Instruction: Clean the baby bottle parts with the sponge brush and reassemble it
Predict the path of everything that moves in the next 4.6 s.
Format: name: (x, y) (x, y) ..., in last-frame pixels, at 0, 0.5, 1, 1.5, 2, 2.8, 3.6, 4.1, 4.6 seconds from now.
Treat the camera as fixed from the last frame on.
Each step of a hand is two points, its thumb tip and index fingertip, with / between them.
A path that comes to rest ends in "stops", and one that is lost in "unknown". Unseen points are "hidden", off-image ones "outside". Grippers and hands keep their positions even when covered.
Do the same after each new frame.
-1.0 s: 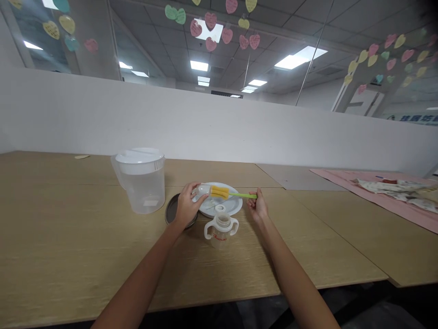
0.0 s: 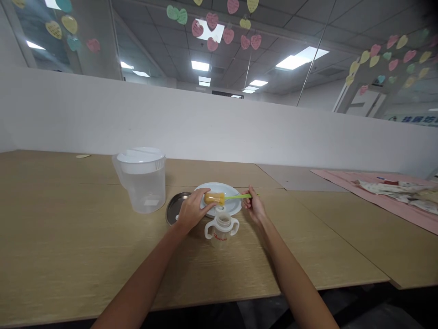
clear bottle cap: (212, 198) (212, 196) (213, 199) (213, 195) (213, 196) (188, 193) (182, 199) (179, 202) (179, 202)
left hand: (215, 203)/(210, 191) (213, 202)/(209, 189) (215, 205)/(212, 192) (214, 203)/(210, 190) (214, 203)/(211, 191) (192, 193)/(192, 181) (185, 196)/(180, 184) (214, 205)/(214, 209) (213, 206)/(212, 209)

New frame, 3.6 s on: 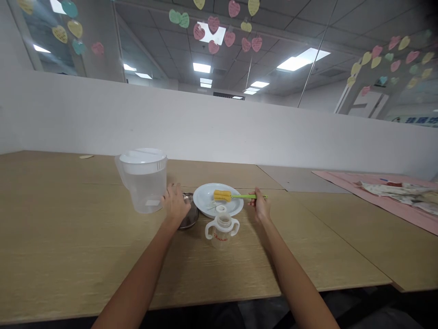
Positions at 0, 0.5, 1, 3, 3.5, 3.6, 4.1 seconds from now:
clear silicone nipple: (211, 205) (212, 205) (213, 206) (207, 195) (217, 198) (217, 198) (197, 194)
left hand: (186, 196)/(181, 184) (214, 205)/(214, 209) (213, 206)/(212, 209) (205, 197)/(208, 191) (215, 205)/(220, 202) (215, 204)/(220, 203) (194, 195)/(201, 193)

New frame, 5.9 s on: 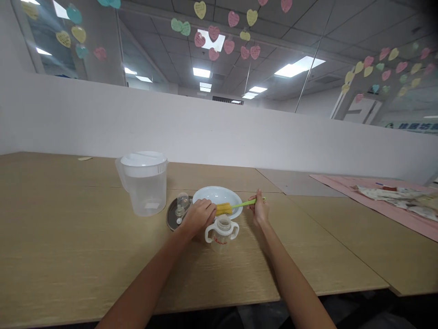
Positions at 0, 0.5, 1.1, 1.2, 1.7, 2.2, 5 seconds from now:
white bottle collar ring: (220, 213) (219, 214) (219, 215) (218, 215) (217, 214) (219, 209) (216, 201)
left hand: (213, 209)/(212, 211) (221, 223)/(221, 219) (220, 218)/(223, 212) (220, 219)/(223, 213) (220, 218)/(219, 215) (220, 211)/(223, 204) (217, 207)/(219, 196)
right hand: (261, 190)/(252, 200) (264, 191)/(252, 200) (261, 190)/(249, 201) (260, 190)/(248, 202) (260, 190)/(249, 202) (261, 190)/(251, 202) (250, 191)/(253, 199)

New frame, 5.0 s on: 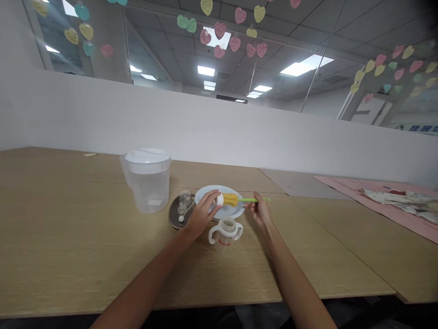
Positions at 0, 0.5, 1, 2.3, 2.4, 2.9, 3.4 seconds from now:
white bottle collar ring: (219, 199) (221, 199) (221, 199) (184, 199) (184, 199) (186, 203) hidden
left hand: (219, 206)/(222, 194) (222, 206)/(223, 195) (221, 207)/(223, 195) (187, 198)/(186, 197) (187, 200)/(186, 200) (188, 201)/(185, 200) (190, 203)/(183, 201)

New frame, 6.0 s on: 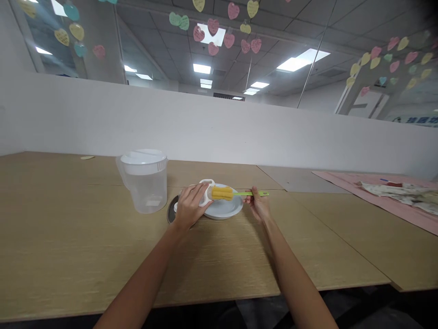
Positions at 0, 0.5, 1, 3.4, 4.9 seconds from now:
yellow sponge brush with green handle: (235, 194) (232, 194) (230, 194) hidden (244, 211)
baby bottle with white handles: (203, 194) (201, 195) (201, 193) (228, 226) (227, 227)
left hand: (210, 200)/(209, 185) (209, 200)/(208, 186) (208, 200)/(209, 186) (233, 233)/(230, 212) (188, 202)/(186, 203)

